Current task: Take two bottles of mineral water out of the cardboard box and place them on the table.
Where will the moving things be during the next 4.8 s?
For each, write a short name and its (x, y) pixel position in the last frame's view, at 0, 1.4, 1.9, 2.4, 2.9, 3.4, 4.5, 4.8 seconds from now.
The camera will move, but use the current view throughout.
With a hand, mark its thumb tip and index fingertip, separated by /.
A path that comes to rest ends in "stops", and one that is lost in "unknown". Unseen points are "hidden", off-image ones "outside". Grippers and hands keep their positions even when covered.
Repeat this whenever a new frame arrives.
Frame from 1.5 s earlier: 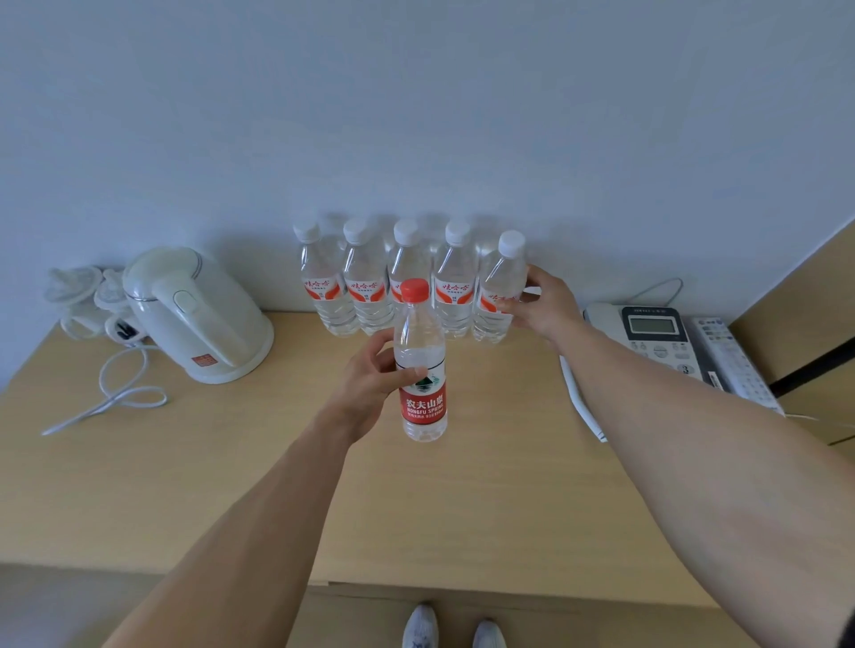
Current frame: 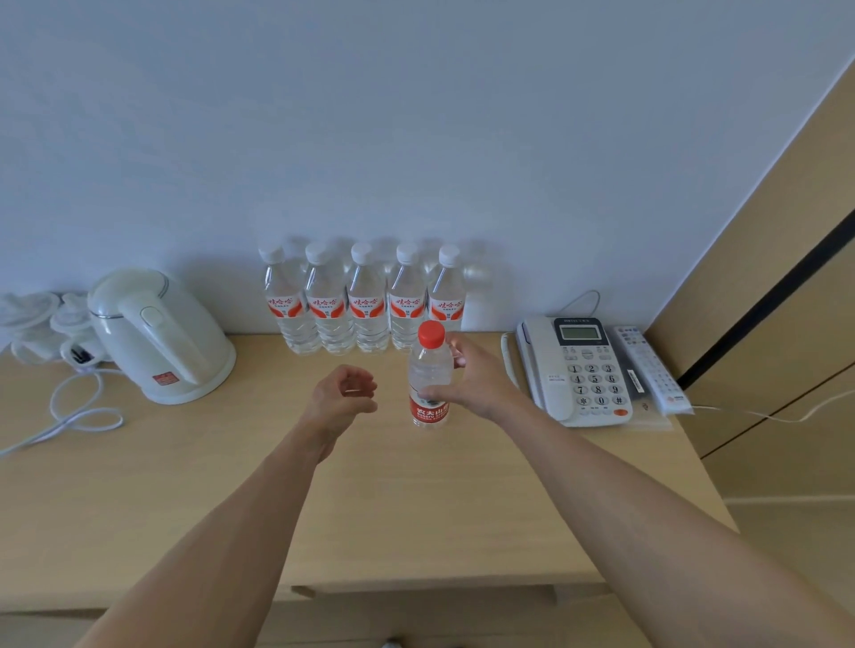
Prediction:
red-capped water bottle: (429, 377) (483, 301) (483, 299) (482, 300) (482, 300) (482, 300) hidden hidden
left hand: (371, 412)/(370, 385) (349, 404)/(345, 408) (347, 399)/(343, 409) (342, 358)/(338, 365) (429, 316)/(425, 316) (607, 377)/(601, 363) outside outside
right hand: (418, 394)/(432, 346) (471, 299)/(490, 279) (474, 300)/(498, 282) (501, 311)/(513, 282) (526, 342)/(544, 323) (654, 440)/(673, 422) unknown

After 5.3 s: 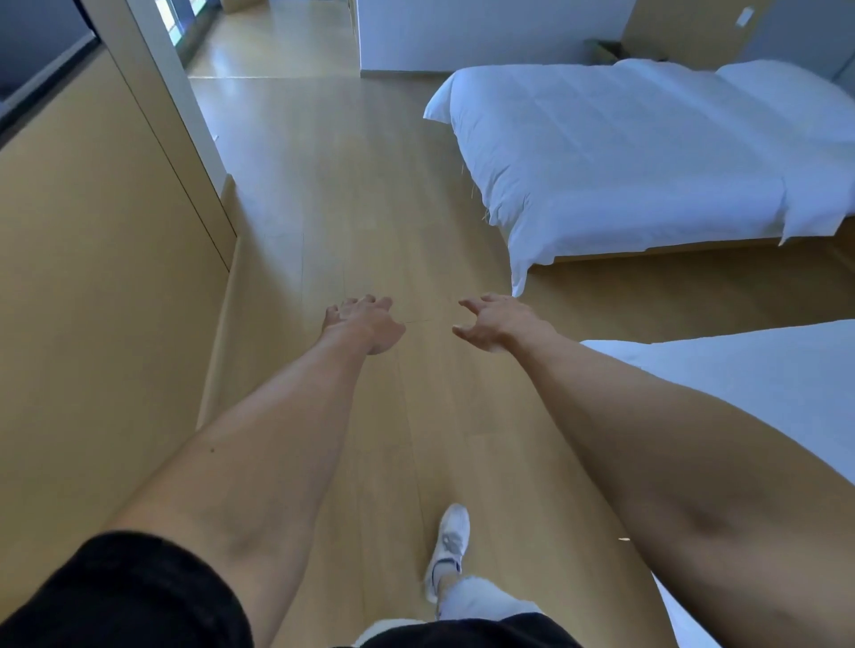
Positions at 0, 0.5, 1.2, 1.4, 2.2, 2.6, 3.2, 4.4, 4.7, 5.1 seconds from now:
left hand: (398, 322)/(388, 297) (400, 211)/(391, 199) (400, 141)/(391, 137) (391, 115)/(385, 114) (377, 58)/(372, 56) (377, 35)/(370, 35) (366, 10)/(363, 11) outside outside outside
right hand: (454, 324)/(464, 297) (442, 215)/(446, 199) (426, 146)/(430, 132) (415, 121)/(419, 110) (402, 64)/(403, 59) (400, 40)/(403, 37) (385, 14)/(390, 14) outside outside outside

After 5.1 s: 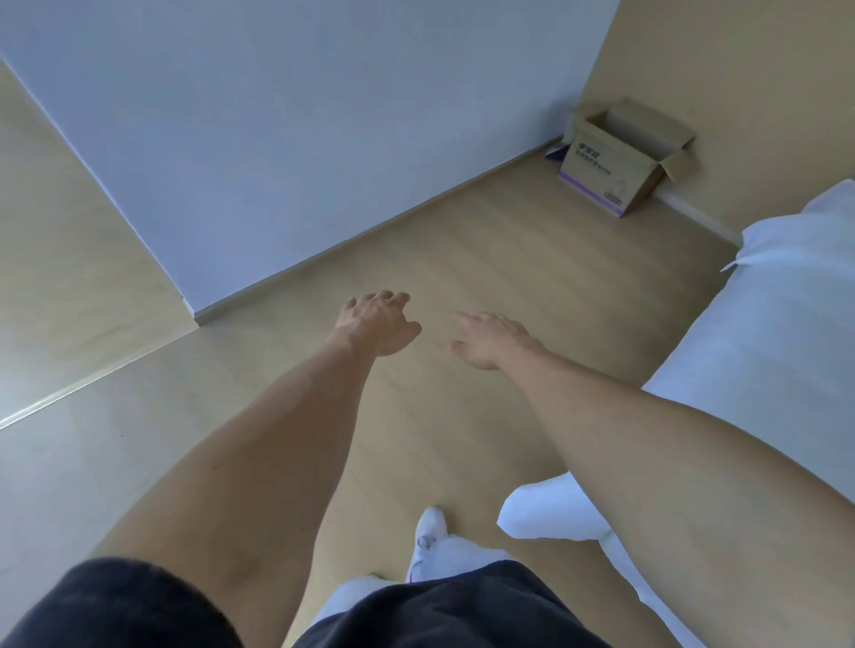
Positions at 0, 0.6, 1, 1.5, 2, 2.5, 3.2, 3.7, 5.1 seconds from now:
left hand: (412, 322)/(405, 293) (432, 192)/(427, 176) (492, 151)/(492, 138) (527, 103)/(532, 99) (549, 81)/(554, 80) (582, 48)/(581, 50) (636, 52)/(638, 57) (643, 67)/(642, 71) (617, 149)/(621, 147)
right hand: (453, 339)/(460, 314) (462, 202)/(466, 190) (514, 161)/(523, 152) (550, 115)/(563, 114) (569, 93)/(580, 93) (594, 62)/(602, 64) (654, 56)/(660, 63) (665, 72)/(670, 80) (635, 171)/(639, 173)

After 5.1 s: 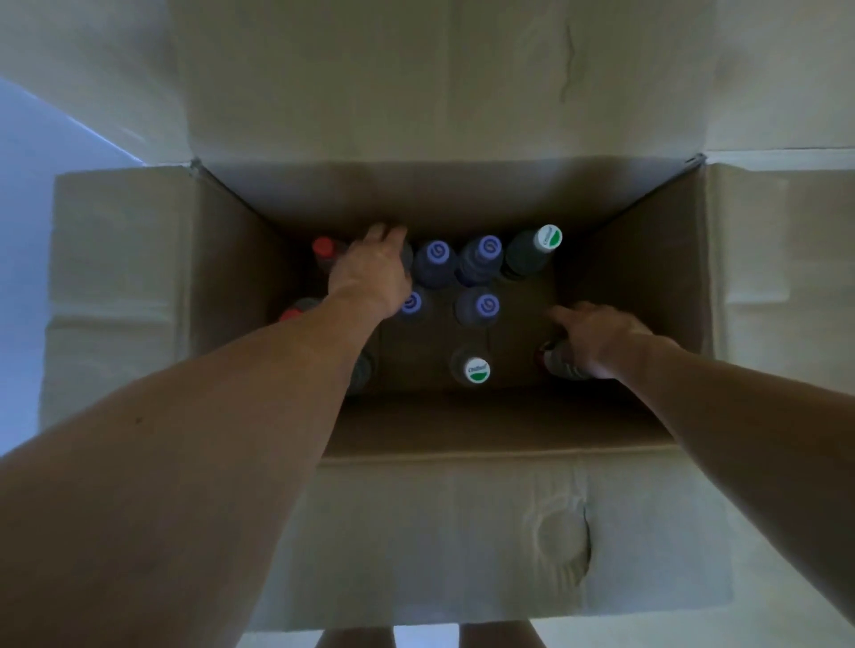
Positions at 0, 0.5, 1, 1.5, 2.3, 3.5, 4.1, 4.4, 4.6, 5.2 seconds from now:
red-capped water bottle: (399, 261) (398, 268) (396, 265) (396, 260) (381, 254) hidden hidden hidden hidden hidden
red-capped water bottle: (561, 358) (552, 356) (552, 353) (528, 324) (561, 309) hidden hidden hidden hidden hidden
left hand: (404, 268)/(399, 222) (386, 268)/(394, 244) (387, 281)/(390, 241) (397, 274)/(388, 236) (390, 277)/(372, 240) unknown
right hand: (551, 354)/(550, 306) (558, 361)/(546, 340) (550, 353)/(551, 347) (527, 329)/(532, 306) (547, 334)/(566, 283) unknown

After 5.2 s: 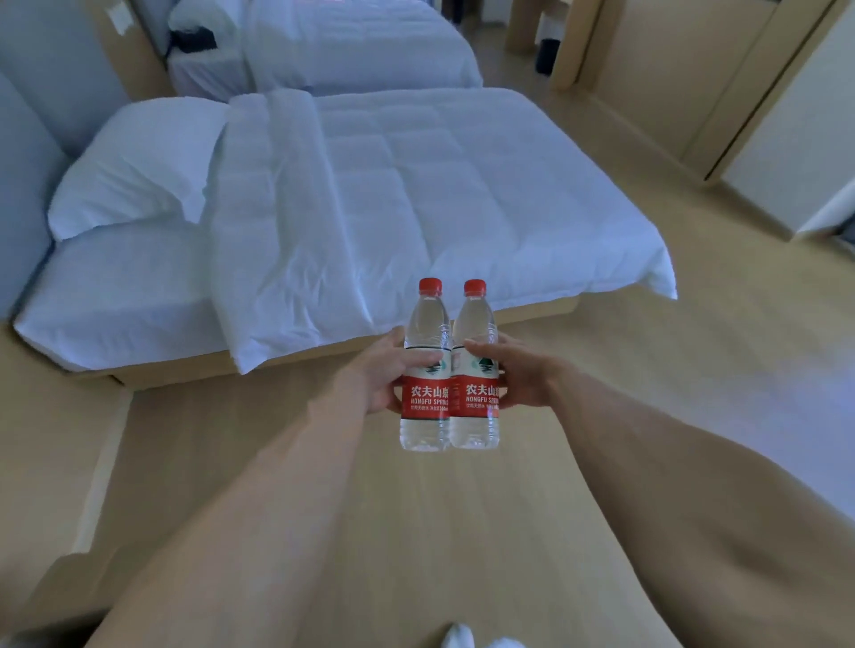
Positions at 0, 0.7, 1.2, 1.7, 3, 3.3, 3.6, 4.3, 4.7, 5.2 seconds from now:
red-capped water bottle: (426, 366) (675, 313) (737, 246) (821, 231) outside outside (845, 95) (769, 69) (722, 46) (675, 43)
red-capped water bottle: (474, 366) (719, 336) (773, 270) (853, 255) outside outside outside (787, 78) (739, 55) (694, 44)
left hand: (442, 362)/(433, 342) (697, 314)/(694, 301) (757, 243)/(757, 240) (844, 226)/(837, 223) outside outside outside/(847, 86) (780, 64)/(766, 62) (729, 44)/(721, 41) (682, 40)/(671, 38)
right hand: (461, 350)/(461, 345) (716, 325)/(713, 320) (770, 256)/(783, 265) outside outside outside outside (786, 74)/(778, 78) (738, 49)/(732, 55) (693, 38)/(687, 44)

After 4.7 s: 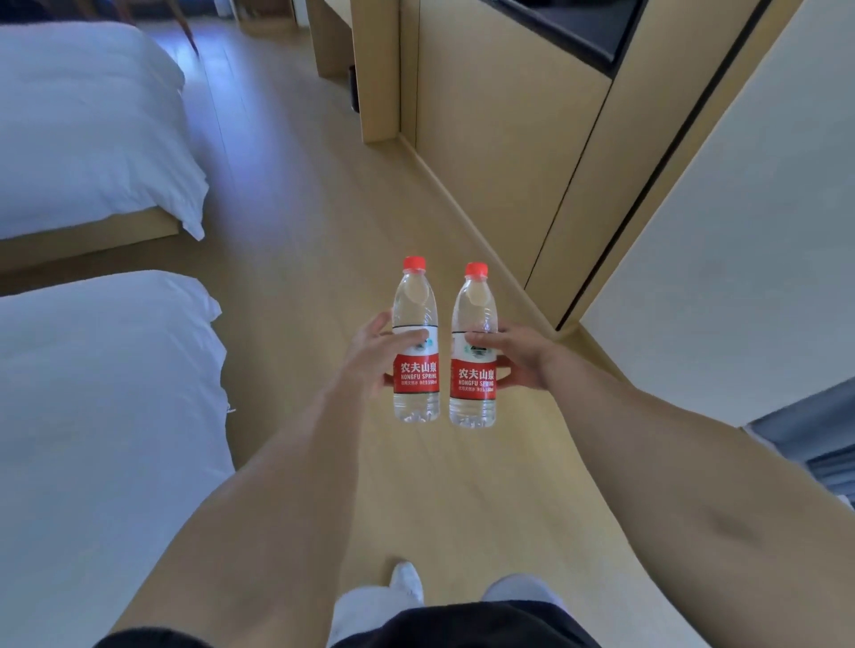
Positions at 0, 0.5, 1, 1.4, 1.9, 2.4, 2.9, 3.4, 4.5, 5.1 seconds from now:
red-capped water bottle: (415, 341) (366, 244) (344, 161) (315, 122) (274, 74) (246, 41) (245, 16) outside outside outside
red-capped water bottle: (474, 347) (413, 241) (383, 161) (353, 122) (305, 74) (274, 42) (268, 18) outside outside outside
left hand: (430, 341)/(416, 317) (376, 239)/(361, 226) (352, 155)/(340, 149) (322, 116)/(313, 112) (279, 68)/(273, 67) (250, 33)/(242, 36) (247, 6)/(241, 12) outside outside outside
right hand: (464, 343)/(464, 335) (403, 235)/(404, 234) (376, 153)/(377, 160) (345, 115)/(350, 123) (296, 66)/(303, 75) (267, 34)/(271, 44) (261, 10)/(266, 20) outside outside outside

